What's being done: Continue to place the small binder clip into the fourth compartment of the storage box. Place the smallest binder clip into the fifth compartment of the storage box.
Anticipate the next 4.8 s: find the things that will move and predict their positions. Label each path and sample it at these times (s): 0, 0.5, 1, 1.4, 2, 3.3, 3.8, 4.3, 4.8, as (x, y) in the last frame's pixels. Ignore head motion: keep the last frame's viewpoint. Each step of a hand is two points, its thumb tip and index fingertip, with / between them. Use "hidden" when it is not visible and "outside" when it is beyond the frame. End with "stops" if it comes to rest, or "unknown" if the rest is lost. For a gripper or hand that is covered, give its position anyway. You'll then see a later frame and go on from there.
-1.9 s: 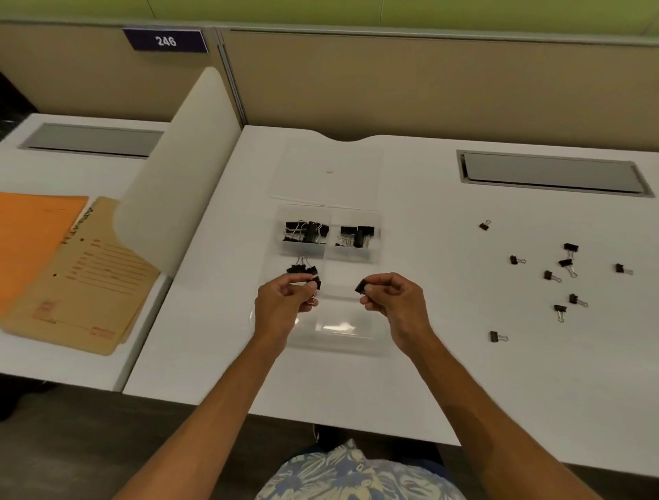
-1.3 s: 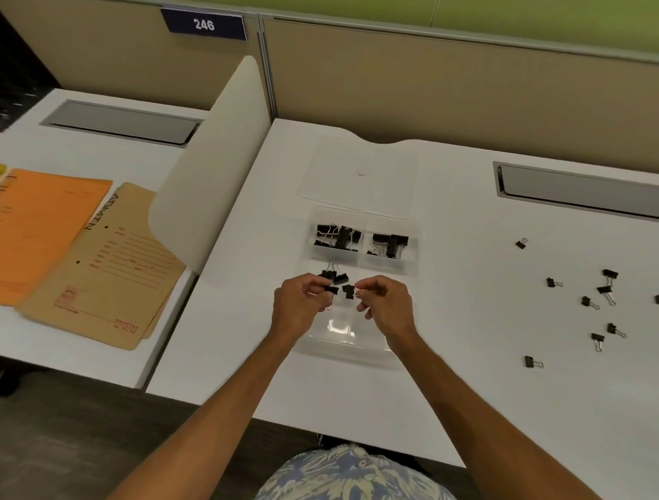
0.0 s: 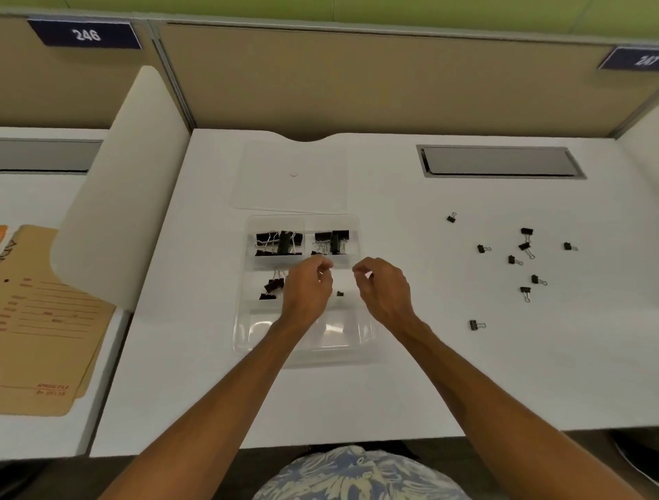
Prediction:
small black binder clip: (525, 247) (525, 247) (525, 247) (525, 247) (525, 247) (530, 235) (569, 272) (565, 331) (484, 366)
small black binder clip: (527, 232) (527, 232) (527, 232) (527, 232) (527, 232) (543, 232) (613, 262) (610, 308) (527, 344)
left hand: (326, 270)/(331, 264) (434, 294)/(442, 284) (555, 333)/(559, 321) (588, 310)/(593, 298) (567, 252)/(549, 237) (541, 237)/(535, 239) (584, 275)/(572, 278) (575, 337)/(564, 331) (492, 380)/(479, 370)
right hand: (361, 272)/(356, 270) (478, 301)/(470, 295) (598, 339)/(589, 327) (640, 321)/(631, 311) (591, 254)/(582, 247) (542, 237)/(543, 232) (611, 274)/(600, 265) (608, 314)/(595, 304) (528, 346)/(514, 334)

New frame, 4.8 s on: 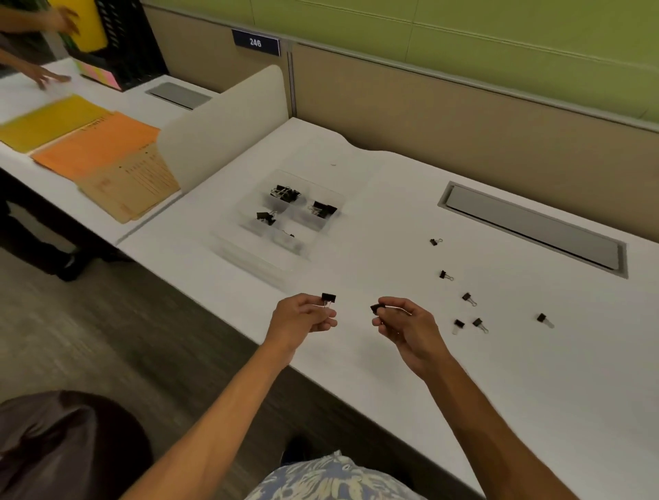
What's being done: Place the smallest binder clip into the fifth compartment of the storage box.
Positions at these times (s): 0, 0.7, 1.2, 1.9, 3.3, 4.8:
small black binder clip: (328, 298) (264, 253) (282, 219) (301, 230) stops
small black binder clip: (377, 308) (300, 262) (299, 224) (304, 234) (307, 239) (307, 239)
tiny black binder clip: (387, 319) (387, 319) (387, 319) (387, 319) (387, 319) (413, 317)
left hand: (330, 312)/(328, 304) (255, 258)/(256, 257) (272, 214)/(275, 212) (294, 217)/(302, 213) (362, 270)/(372, 270) (409, 323)/(415, 317)
right hand: (380, 313)/(379, 304) (300, 268)/(304, 262) (307, 220)/(305, 214) (311, 223)/(308, 219) (395, 303)/(394, 295) (462, 335)/(464, 327)

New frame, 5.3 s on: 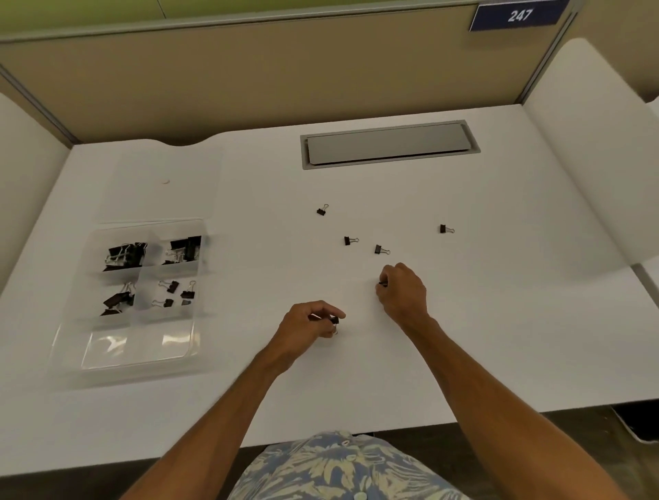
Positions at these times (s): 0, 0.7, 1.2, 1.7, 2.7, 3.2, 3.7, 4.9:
tiny black binder clip: (334, 320) (275, 333) (174, 339) (150, 335) (160, 333) stops
tiny black binder clip: (384, 280) hidden hidden (167, 329) (172, 347) stops
left hand: (328, 327)/(343, 319) (269, 342)/(280, 330) (158, 352)/(164, 337) (129, 332)/(137, 325) (145, 309)/(152, 305) (259, 320)/(264, 305) (365, 343)/(367, 327) (328, 240)/(331, 230)
right hand: (385, 285)/(386, 286) (320, 319)/(318, 314) (209, 334)/(209, 328) (160, 332)/(153, 325) (170, 314)/(165, 308) (326, 325)/(320, 316) (441, 339)/(432, 330) (361, 239)/(360, 230)

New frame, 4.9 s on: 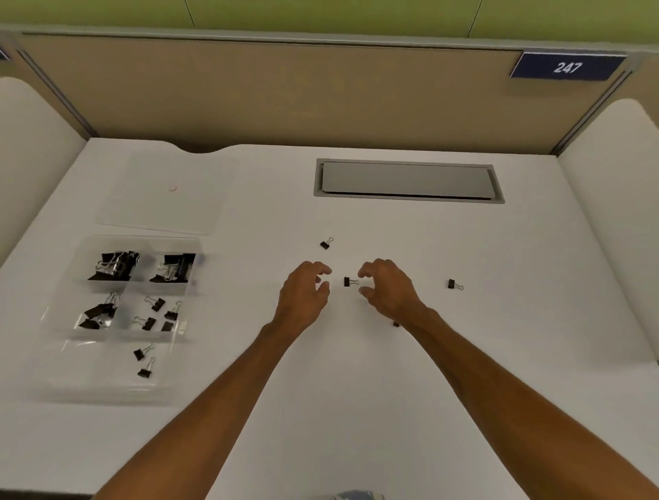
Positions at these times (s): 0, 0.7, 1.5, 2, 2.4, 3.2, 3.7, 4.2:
tiny black binder clip: (325, 243) (325, 243) (323, 264) (319, 336) (274, 372) (127, 357) (143, 361) (156, 349)
tiny black binder clip: (348, 281) (355, 266) (379, 281) (374, 322) (336, 359) (166, 344) (155, 362) (157, 370)
left hand: (324, 284)/(330, 273) (331, 250)/(315, 237) (325, 267)/(326, 259) (323, 345)/(328, 334) (276, 390)/(276, 376) (100, 369)/(103, 357) (122, 361)/(122, 357) (112, 343)/(122, 331)
right hand: (361, 287)/(361, 275) (354, 270)/(356, 264) (376, 287)/(380, 277) (377, 336)/(373, 320) (344, 370)/(335, 358) (166, 350)/(163, 344) (150, 351)/(147, 356) (154, 341)/(151, 333)

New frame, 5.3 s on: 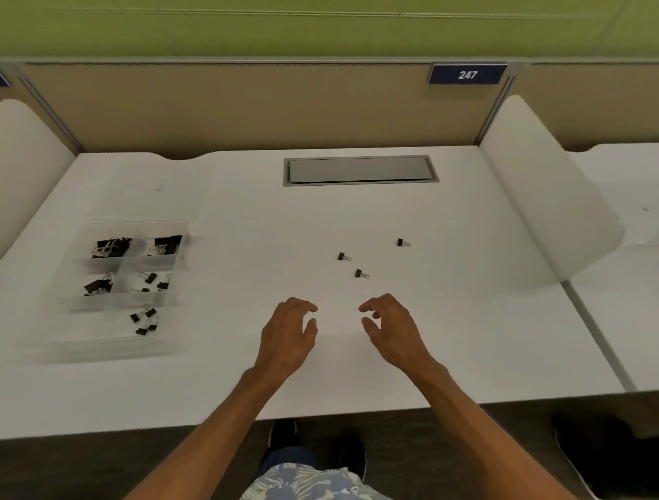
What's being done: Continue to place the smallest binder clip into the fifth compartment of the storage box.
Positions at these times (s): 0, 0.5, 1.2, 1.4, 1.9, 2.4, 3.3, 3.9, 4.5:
tiny black binder clip: (359, 273) (359, 273) (359, 273) (358, 274) (379, 270) (383, 275) (344, 295) (207, 363) (89, 368)
tiny black binder clip: (402, 242) (402, 242) (402, 242) (402, 242) (402, 242) (399, 242) (363, 284) (250, 334) (157, 332)
left hand: (313, 318)/(316, 306) (340, 293)/(345, 283) (359, 276)/(361, 261) (358, 274)/(359, 271) (390, 272)/(380, 268) (386, 272)/(385, 266) (349, 300)/(341, 289) (205, 373)/(206, 370) (81, 373)/(82, 368)
right hand: (364, 319)/(361, 309) (401, 301)/(398, 292) (411, 271)/(407, 267) (419, 267)/(414, 264) (407, 247)/(407, 238) (399, 244)/(401, 238) (370, 289)/(365, 286) (254, 338)/(250, 336) (159, 340)/(164, 335)

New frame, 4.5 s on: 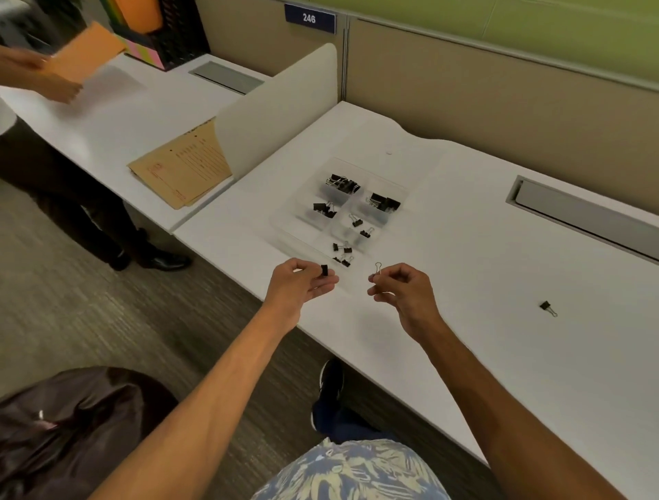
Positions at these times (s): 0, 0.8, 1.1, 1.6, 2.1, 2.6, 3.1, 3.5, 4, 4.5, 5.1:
tiny black binder clip: (324, 270) (338, 236) (341, 242) (346, 236) hidden hidden hidden hidden hidden hidden hidden
tiny black binder clip: (377, 274) (357, 235) (354, 240) (350, 241) hidden hidden hidden hidden hidden hidden hidden
tiny black binder clip: (546, 306) (546, 306) (546, 306) (546, 306) (546, 306) (546, 306) (546, 306) (547, 307) (532, 304) (433, 252) (353, 242)
left hand: (320, 270)/(321, 267) (339, 231)/(337, 227) (342, 232)/(343, 234) (342, 225)/(348, 221) (377, 260)/(389, 246) (458, 286)/(467, 270) (504, 295)/(505, 277) (501, 292)/(500, 274) (486, 284)/(486, 265) (414, 242)/(417, 224) (343, 204)/(350, 191)
right hand: (376, 282)/(378, 280) (357, 239)/(358, 235) (359, 242)/(357, 240) (367, 233)/(366, 232) (404, 281)/(413, 276) (498, 312)/(504, 306) (554, 317)/(559, 307) (549, 309)/(555, 303) (526, 306)/(539, 302) (430, 253)/(431, 248) (355, 237)/(356, 236)

